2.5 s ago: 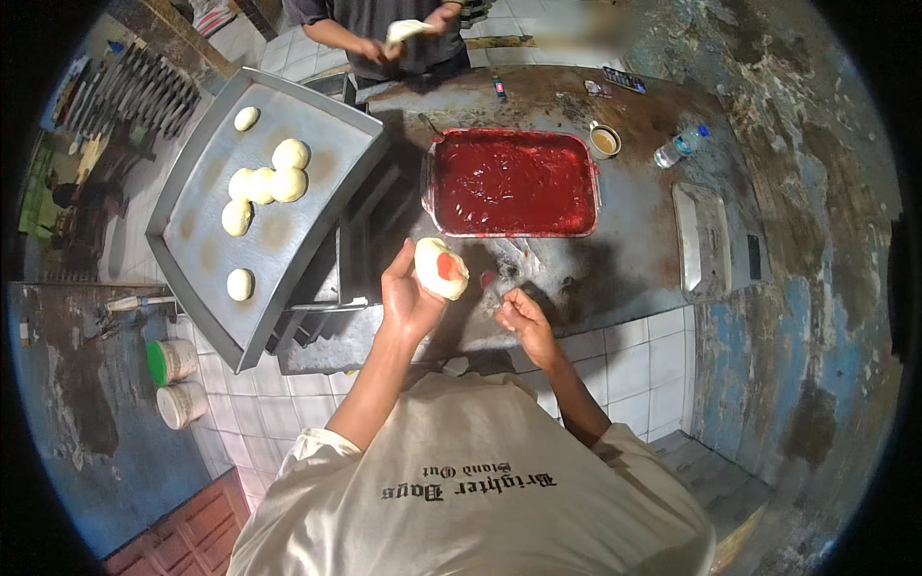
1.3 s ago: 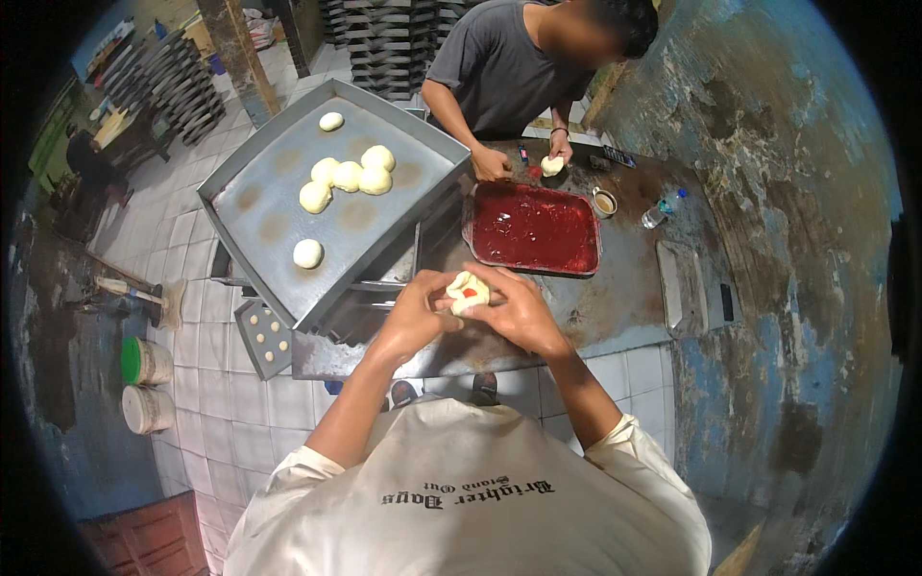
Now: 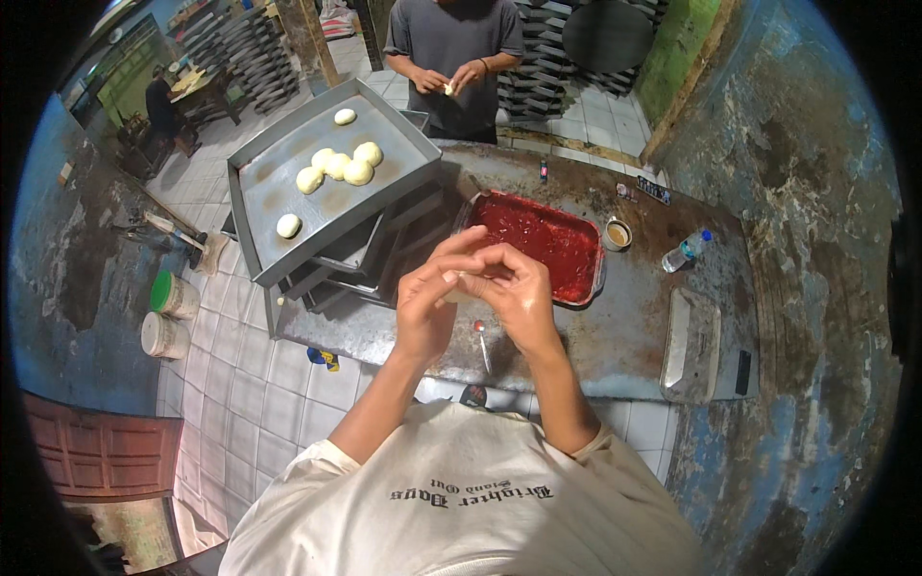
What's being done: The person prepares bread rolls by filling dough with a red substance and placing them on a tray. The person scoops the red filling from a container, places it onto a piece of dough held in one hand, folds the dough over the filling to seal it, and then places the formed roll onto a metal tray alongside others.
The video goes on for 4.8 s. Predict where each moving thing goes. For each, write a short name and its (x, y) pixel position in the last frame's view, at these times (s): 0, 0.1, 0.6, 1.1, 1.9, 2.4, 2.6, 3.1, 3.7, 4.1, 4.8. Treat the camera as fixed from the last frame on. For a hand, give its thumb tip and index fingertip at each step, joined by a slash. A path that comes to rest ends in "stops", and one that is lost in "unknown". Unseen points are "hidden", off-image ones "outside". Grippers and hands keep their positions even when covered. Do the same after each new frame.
dough ball: (457, 285) (463, 273) (428, 264) (342, 227) (276, 198) stops
dough ball: (310, 179) (310, 179) (310, 179) (310, 179) (310, 179) (312, 180) (290, 181) (385, 291) (408, 294) (417, 299) (443, 278)
small metal spoon: (483, 346) (483, 346) (483, 346) (483, 346) (483, 346) (483, 346) (483, 346) (483, 346) (483, 337) (509, 272) (476, 269)
left hand: (449, 271)/(470, 255) (445, 263)/(463, 248) (427, 258)/(439, 252) (295, 234)/(319, 228) (188, 287)/(193, 282) (207, 239)/(212, 236) (239, 208)/(244, 202) (383, 270)/(393, 281) (395, 290)/(412, 285) (398, 290)/(413, 288) (425, 263)/(442, 263)
right hand: (462, 276)/(466, 269) (471, 276)/(476, 253) (440, 268)/(443, 254) (324, 248)/(326, 220) (259, 191)/(267, 172) (325, 184)/(321, 176) (305, 186)/(302, 178) (412, 278)/(413, 286) (484, 349)/(490, 345) (512, 279)/(513, 278) (486, 281)/(490, 284)

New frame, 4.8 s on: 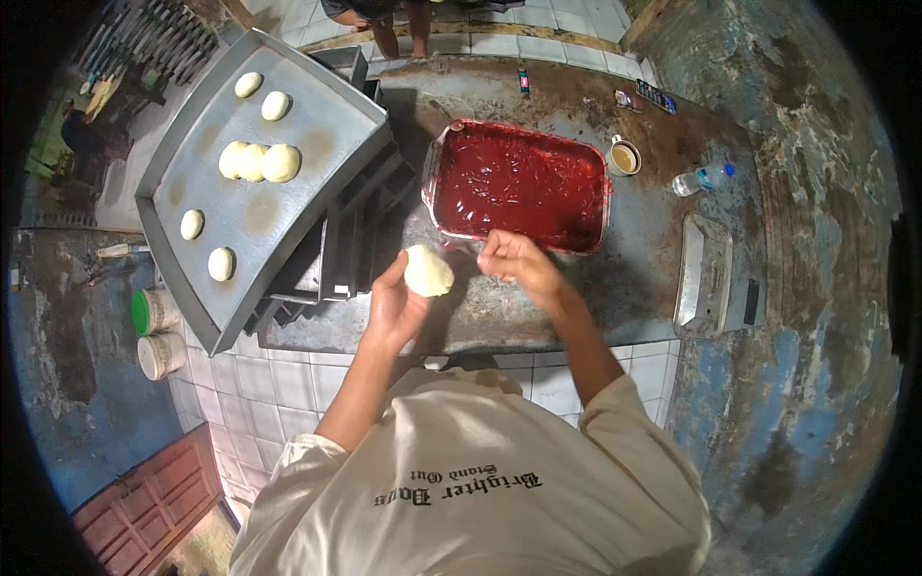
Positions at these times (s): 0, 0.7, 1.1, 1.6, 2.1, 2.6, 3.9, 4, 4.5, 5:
dough ball: (426, 271) (461, 278) (422, 279) (246, 335) (201, 344) (236, 324) (234, 295) (206, 283) (172, 189) (190, 178)
left hand: (399, 252)/(421, 247) (432, 244)/(468, 247) (411, 319)/(413, 261) (207, 324)/(242, 290) (184, 336)/(187, 299) (215, 304)/(234, 287) (204, 285)/(229, 275) (182, 296)/(209, 275) (149, 336)/(149, 322) (149, 332)/(151, 325)
right hand: (480, 259)/(486, 261) (489, 267)/(480, 244) (433, 291)/(430, 254) (274, 335)/(268, 307) (222, 356)/(207, 328) (252, 343)/(231, 314) (239, 294)/(228, 274) (216, 284)/(202, 250) (185, 193)/(178, 176) (181, 178)/(171, 154)

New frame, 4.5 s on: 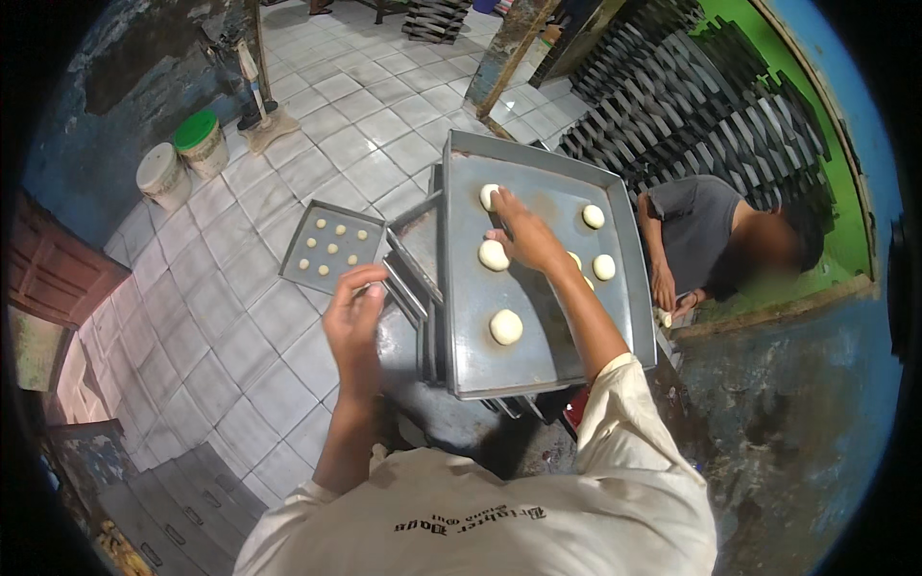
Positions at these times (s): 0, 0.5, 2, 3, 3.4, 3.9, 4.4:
dough ball: hidden hidden (556, 445) (526, 434) (562, 434) (567, 448) (581, 432)
small metal spoon: hidden hidden (548, 456) (567, 423) (563, 443) (536, 474) (536, 474)
left hand: (379, 292)/(387, 277) (344, 265)/(351, 261) (582, 435)/(582, 436) (541, 412)/(544, 418) (577, 417)/(586, 423) (591, 421)/(596, 438) (579, 449)/(589, 421)
right hand: (495, 217)/(500, 194) (482, 186)/(493, 155) (543, 456)/(546, 453) (574, 427)/(576, 428) (561, 457)/(565, 459) (584, 455)/(577, 443) (598, 456)/(609, 442)

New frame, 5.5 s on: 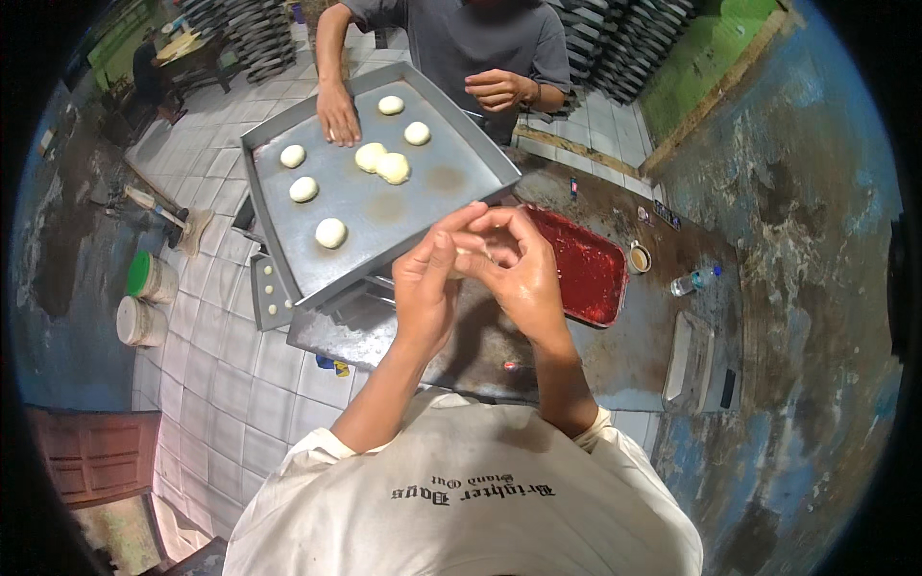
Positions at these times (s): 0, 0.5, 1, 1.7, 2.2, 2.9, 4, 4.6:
dough ball: (464, 256) (362, 265) (340, 286) (389, 200) stops
dough ball: (393, 168) (393, 168) (393, 168) (393, 168) (393, 168) (428, 223) (464, 323) (461, 323)
small metal spoon: (516, 366) hidden hidden hidden hidden hidden (522, 364) (533, 283)
left hand: (441, 235)/(470, 237) (343, 246)/(365, 239) (343, 260)/(356, 262) (222, 292)/(237, 284) (181, 341)/(187, 334) (374, 220)/(386, 218) (460, 287)/(473, 301) (446, 301)/(460, 300)
right hand: (463, 247)/(469, 241) (381, 265)/(384, 244) (349, 307)/(352, 282) (393, 220)/(401, 191) (366, 177)/(367, 156) (435, 215)/(411, 202) (526, 373)/(528, 371) (536, 296)/(535, 290)

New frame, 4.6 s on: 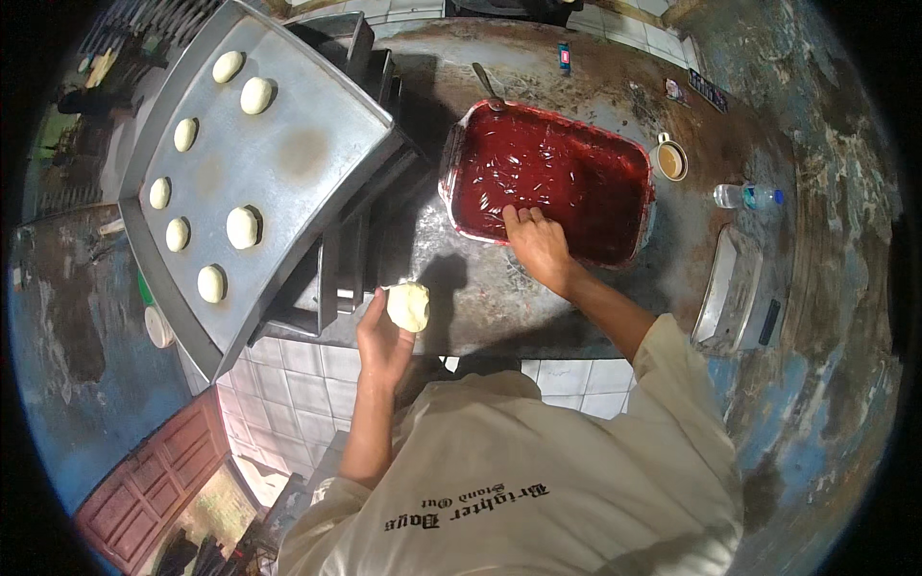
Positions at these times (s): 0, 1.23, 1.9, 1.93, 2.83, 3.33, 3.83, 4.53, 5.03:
dough ball: (408, 305) (472, 281) (434, 326) (435, 314) (288, 397) (344, 425) (414, 459) (451, 436) (430, 403)
small metal spoon: (511, 215) (523, 310) hidden hidden hidden hidden (523, 321) stops
left hand: (377, 290)/(398, 281) (441, 258)/(474, 256) (377, 300)/(428, 307) (378, 304)/(425, 311) (249, 434)/(254, 401) (298, 452)/(302, 432) (345, 511)/(420, 487) (427, 464)/(449, 441) (398, 421)/(421, 400)
right hand: (518, 229)/(516, 221) (517, 323)/(518, 326) (477, 308)/(480, 277) (464, 317)/(461, 283) (308, 442)/(278, 430) (343, 474)/(347, 452) (411, 471)/(430, 453) (460, 446)/(465, 432) (419, 405)/(432, 398)

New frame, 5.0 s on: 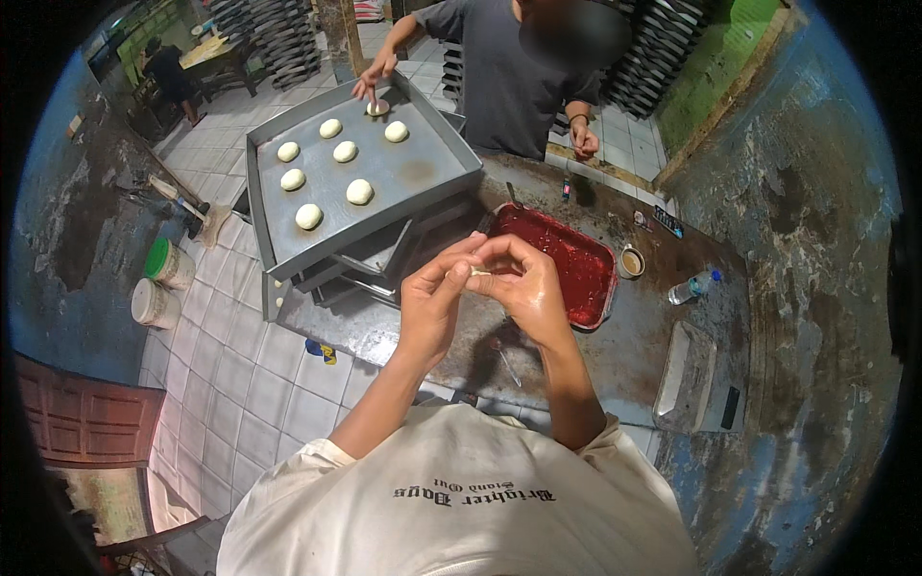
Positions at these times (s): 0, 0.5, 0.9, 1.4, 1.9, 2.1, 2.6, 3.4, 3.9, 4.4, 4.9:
dough ball: (475, 274) (403, 240) (386, 216) (363, 203) (418, 169) (419, 169) (421, 168) (421, 168) hidden hidden hidden
dough ball: hidden hidden hidden hidden hidden hidden hidden (337, 205) (313, 210) (431, 300) (437, 319)
left hand: (461, 263)/(475, 260) (395, 217)/(417, 226) (383, 209)/(397, 200) (360, 211)/(379, 200) (210, 229)/(217, 218) (198, 245)/(204, 237) (183, 261)/(189, 254) (240, 232)/(246, 230) (291, 215)/(296, 204) (424, 277)/(432, 279) (436, 290)/(442, 300)
right hand: (470, 270)/(479, 268) (416, 243)/(418, 233) (400, 222)/(400, 208) (363, 227)/(374, 209) (418, 155)/(437, 149) (416, 156)/(430, 136) (419, 120)/(430, 119) (341, 226)/(334, 214) (328, 220)/(328, 209) (446, 292)/(451, 283) (500, 370)/(506, 367)

